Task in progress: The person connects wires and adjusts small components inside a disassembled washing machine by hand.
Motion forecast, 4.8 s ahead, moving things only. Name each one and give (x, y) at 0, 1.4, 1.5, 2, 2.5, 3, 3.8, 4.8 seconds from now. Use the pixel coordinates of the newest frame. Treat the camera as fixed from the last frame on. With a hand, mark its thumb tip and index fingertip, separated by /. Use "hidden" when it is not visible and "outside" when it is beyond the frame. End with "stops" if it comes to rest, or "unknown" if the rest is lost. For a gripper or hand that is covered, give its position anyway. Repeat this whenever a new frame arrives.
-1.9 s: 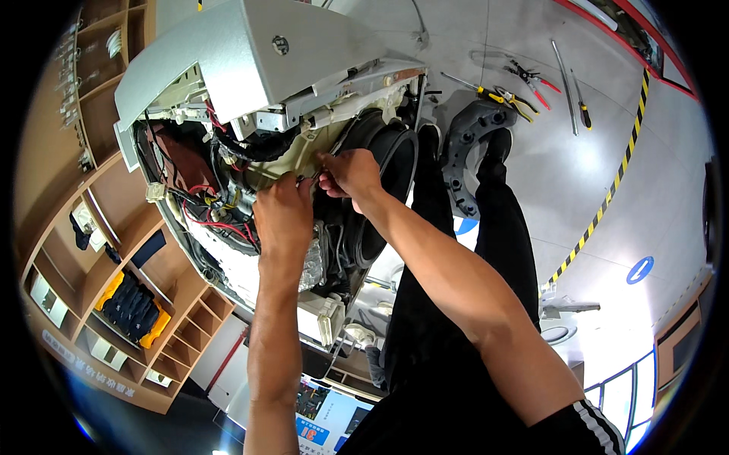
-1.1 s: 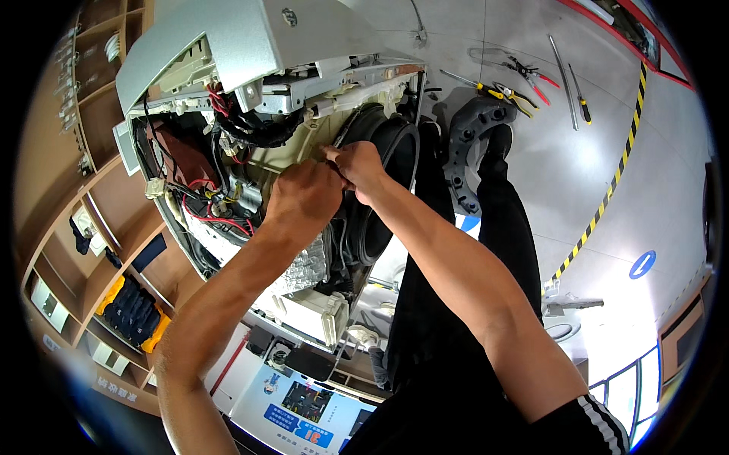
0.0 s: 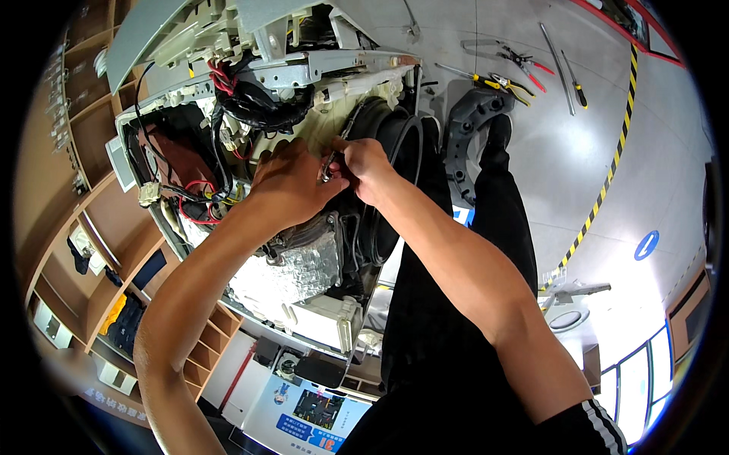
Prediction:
left hand: (336, 182)/(312, 170) (322, 185)/(313, 173) (318, 184)/(315, 173) (319, 171)/(317, 162) (323, 170)/(298, 163) (325, 161)/(326, 154) (339, 199)/(316, 189) (317, 182)/(319, 170)
right hand: (336, 140)/(328, 153) (336, 142)/(331, 160) (335, 143)/(331, 161) (336, 139)/(332, 155) (337, 138)/(329, 153) (333, 133)/(336, 151) (335, 150)/(338, 167) (332, 148)/(338, 167)

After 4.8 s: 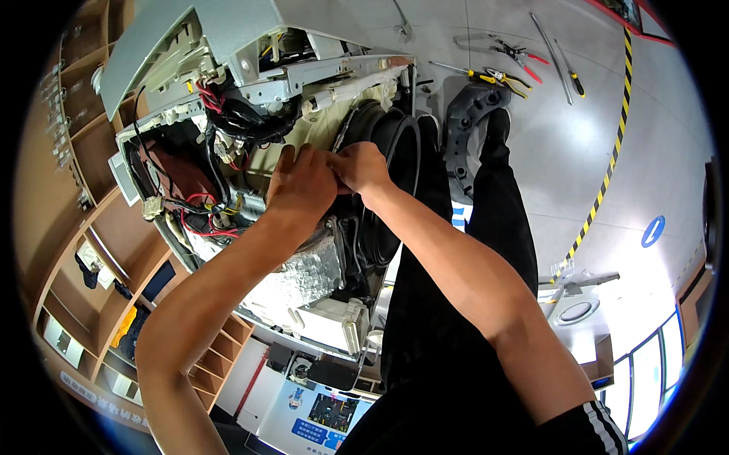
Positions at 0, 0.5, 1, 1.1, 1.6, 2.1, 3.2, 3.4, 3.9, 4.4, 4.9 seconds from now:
small metal wrench: (329, 174) (328, 170) (326, 169) (325, 169) (327, 164) hidden hidden hidden (337, 161) (336, 169) (362, 168)
left hand: (315, 189)/(316, 176) (313, 183)/(307, 175) (314, 187)/(310, 180) (319, 183)/(307, 181) (329, 173)/(306, 174) (329, 176)/(323, 170) (327, 180)/(325, 175) (330, 196)/(330, 189) (351, 198)/(333, 191) (341, 190)/(339, 172) (359, 198)/(353, 188)
right hand: (327, 154)/(335, 173) (327, 151)/(329, 166) (330, 150)/(328, 163) (330, 150)/(326, 163) (335, 146)/(340, 163) (333, 145)/(339, 157) (332, 148)/(338, 158) (333, 145)/(335, 153) (333, 143)/(330, 153) (333, 141)/(327, 154) (351, 136)/(347, 154)

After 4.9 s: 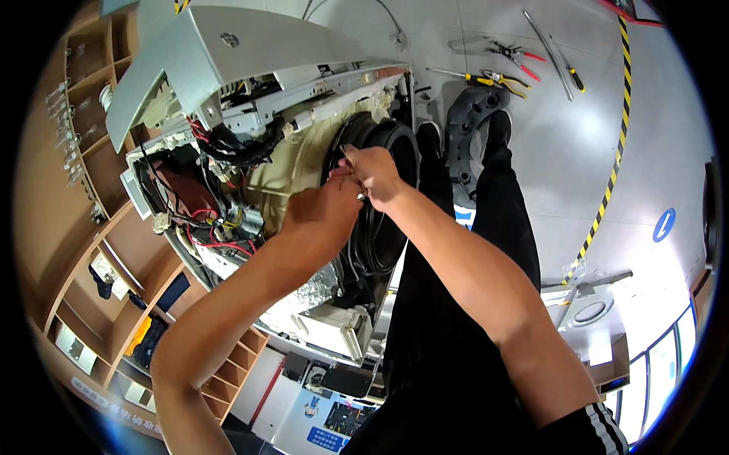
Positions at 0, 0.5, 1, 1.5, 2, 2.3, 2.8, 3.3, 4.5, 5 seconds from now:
small metal wrench: (355, 177) (356, 186) (423, 262) (424, 262) (429, 262) (430, 260) (436, 262) (435, 260) (346, 201) (325, 176)
left hand: (351, 206)/(346, 197) (371, 231)/(362, 206) (423, 289)/(426, 274) (427, 294)/(429, 281) (434, 293)/(435, 282) (435, 291)/(437, 280) (441, 290)/(443, 279) (440, 290)/(442, 278) (338, 244)/(339, 222) (317, 200)/(321, 192)
right hand: (345, 147)/(342, 165) (353, 166)/(353, 184) (370, 116)/(367, 108) (377, 100)/(374, 100) (376, 108)/(376, 105) (377, 112)/(378, 105) (346, 143)/(357, 126) (356, 150)/(348, 142) (353, 180)/(359, 195) (329, 169)/(331, 182)

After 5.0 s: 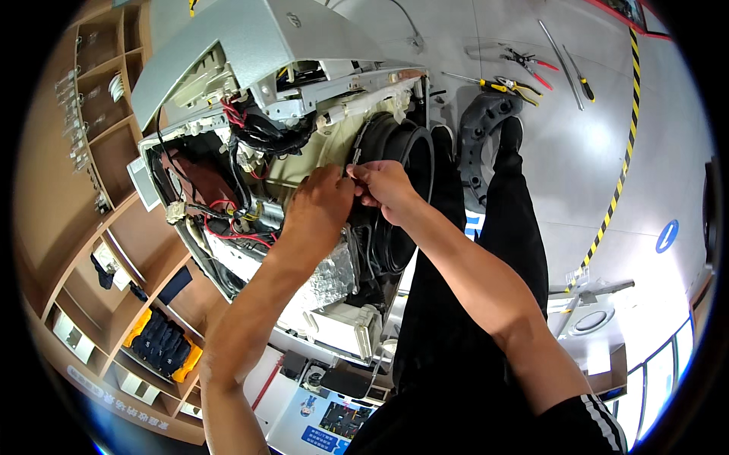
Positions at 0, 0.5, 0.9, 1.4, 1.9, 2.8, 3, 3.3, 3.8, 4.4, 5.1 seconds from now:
left hand: (339, 197)/(343, 189) (336, 196)/(338, 191) (339, 204)/(344, 197) (338, 199)/(345, 189) (335, 194)/(329, 190) (348, 199)/(323, 196) (347, 203)/(327, 195) (341, 200)/(333, 183) (338, 193)/(335, 185) (335, 191)/(329, 183) (336, 196)/(337, 187)
right hand: (350, 168)/(351, 181) (343, 167)/(345, 182) (347, 168)/(347, 182) (346, 167)/(349, 181) (343, 164)/(341, 178) (343, 161)/(340, 171) stops

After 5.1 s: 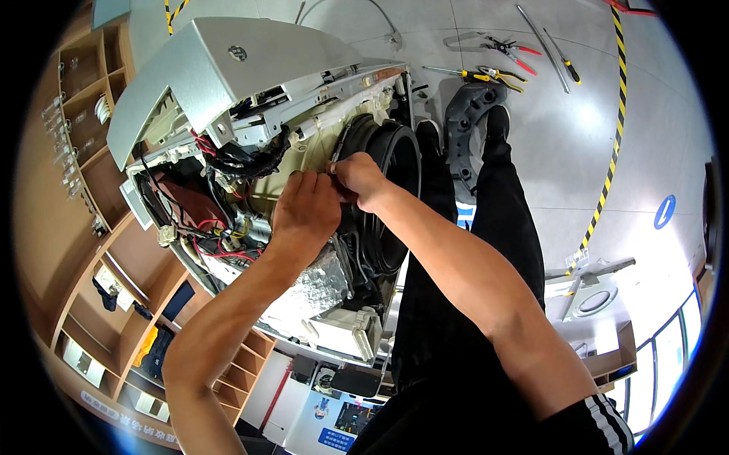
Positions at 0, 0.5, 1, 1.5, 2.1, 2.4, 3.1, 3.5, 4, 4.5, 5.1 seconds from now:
small metal wrench: (323, 190) (322, 192) (320, 193) (323, 189) (326, 185) (328, 186) (333, 187) (337, 188) (593, 200) (610, 244) (656, 213)
left hand: (321, 205)/(322, 196) (330, 208)/(308, 203) (323, 210)/(305, 201) (321, 195)/(322, 191) (326, 198)/(304, 198) (316, 193)/(306, 187) (327, 198)/(324, 197) (355, 224)/(356, 212) (379, 229)/(376, 216) (403, 228)/(380, 196) (372, 151)/(353, 146)
right hand: (325, 163)/(327, 178) (325, 166)/(328, 178) (327, 165)/(327, 177) (327, 167)/(332, 180) (328, 167)/(326, 176) (328, 166)/(327, 180) (326, 169)/(326, 176) (337, 181)/(333, 190) (592, 189)/(585, 193) (609, 232)/(603, 238) (654, 201)/(648, 206)

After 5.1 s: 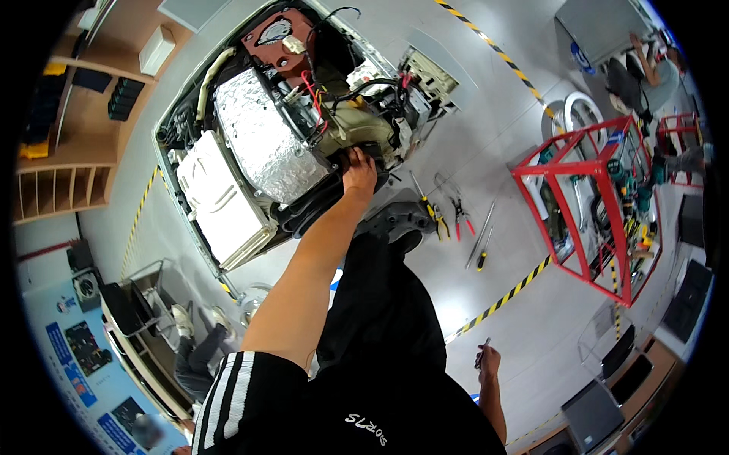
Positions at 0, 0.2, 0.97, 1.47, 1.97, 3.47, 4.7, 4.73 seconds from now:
small metal wrench: (482, 354) (489, 350) (490, 348) (496, 309) hidden hidden hidden hidden
left hand: (367, 166)/(361, 152) (373, 165)/(370, 150) (331, 326)/(326, 326) (337, 333)/(339, 334) (355, 320)/(357, 318) (393, 369)/(399, 371) (372, 357)/(380, 359) (371, 355)/(378, 357)
right hand: (485, 345)/(477, 347) (491, 343)/(484, 346) (486, 336)/(485, 341) (493, 313)/(494, 311) (581, 247)/(584, 246) (543, 289)/(541, 287) (498, 295)/(499, 291) (503, 295)/(504, 292)

